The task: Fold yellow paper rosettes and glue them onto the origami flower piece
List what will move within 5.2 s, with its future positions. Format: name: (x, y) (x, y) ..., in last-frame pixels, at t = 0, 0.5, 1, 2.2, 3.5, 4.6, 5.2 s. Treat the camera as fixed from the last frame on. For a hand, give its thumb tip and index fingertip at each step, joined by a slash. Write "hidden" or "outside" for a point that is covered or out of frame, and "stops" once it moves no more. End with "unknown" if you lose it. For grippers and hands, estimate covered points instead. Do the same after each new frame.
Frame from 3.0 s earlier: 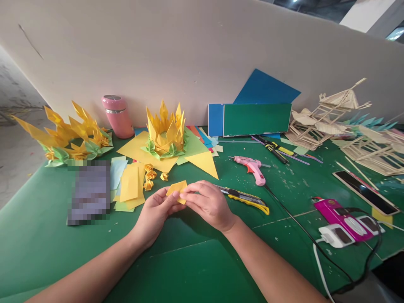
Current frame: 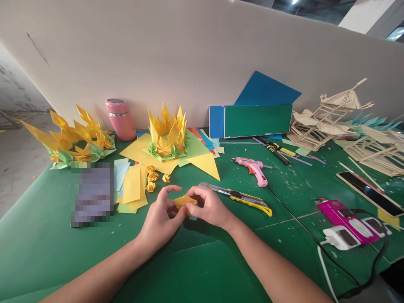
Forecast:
left hand: (188, 207)/(179, 193) (187, 197)/(184, 197) (188, 197)/(183, 200) (185, 195)/(180, 202) (185, 195)/(182, 201) (193, 203)/(184, 206) (186, 196)/(186, 198)
right hand: (187, 208)/(188, 206) (184, 203)/(187, 198) (187, 195)/(190, 193) (187, 197)/(179, 202) (190, 197)/(183, 201) (186, 197)/(185, 200) (191, 198)/(183, 202)

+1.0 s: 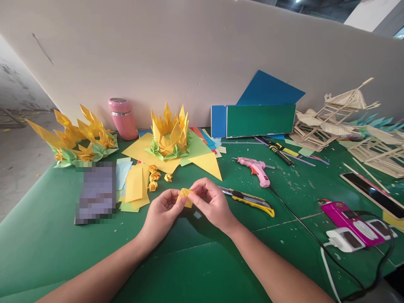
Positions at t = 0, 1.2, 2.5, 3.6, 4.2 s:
right hand: (189, 195)/(193, 192) (190, 196)/(181, 201) (192, 196)/(185, 201) stops

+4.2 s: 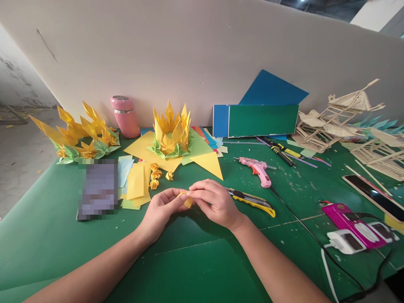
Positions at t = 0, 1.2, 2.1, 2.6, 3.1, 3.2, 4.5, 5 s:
small folded yellow paper: (187, 199) (188, 204) (189, 208) (188, 204) (188, 202) (188, 201) (192, 197) (187, 201)
left hand: (189, 194)/(190, 196) (190, 198)/(189, 200) (190, 202)/(191, 201) (192, 200)/(189, 201) (190, 199)/(187, 200) (192, 200)/(186, 201) (193, 199)/(190, 197) (192, 202)/(182, 202)
right hand: (194, 196)/(186, 199) (189, 199)/(192, 198) (193, 200)/(196, 205) (197, 201)/(194, 205) (191, 196)/(195, 199) (190, 197)/(194, 198) (190, 196)/(197, 195) (185, 202)/(194, 199)

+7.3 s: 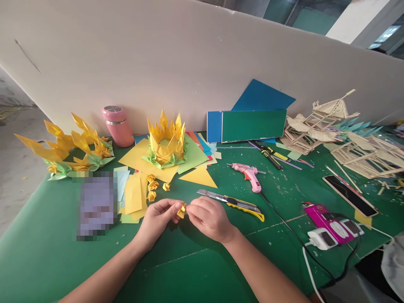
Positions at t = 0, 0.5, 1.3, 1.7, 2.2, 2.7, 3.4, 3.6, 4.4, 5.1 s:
small folded yellow paper: (182, 211) (181, 212) (185, 204) (186, 207) (185, 205) (186, 206) (187, 213) (184, 207) stops
left hand: (184, 203)/(183, 207) (181, 202)/(183, 209) (188, 211)/(185, 203) (190, 211)/(189, 209) (184, 203)/(187, 203) (188, 212)/(189, 201) (189, 213)/(196, 216) (183, 207)/(186, 202) (185, 209)/(184, 202) (187, 208)/(189, 204)
right hand: (190, 208)/(185, 213) (191, 209)/(188, 215) (188, 204)/(191, 209) (193, 209)/(190, 215) (191, 204)/(190, 212) (191, 207)/(192, 209) (193, 212)/(192, 220) (188, 208)/(190, 211) (191, 206)/(192, 210) (191, 207)/(187, 209)

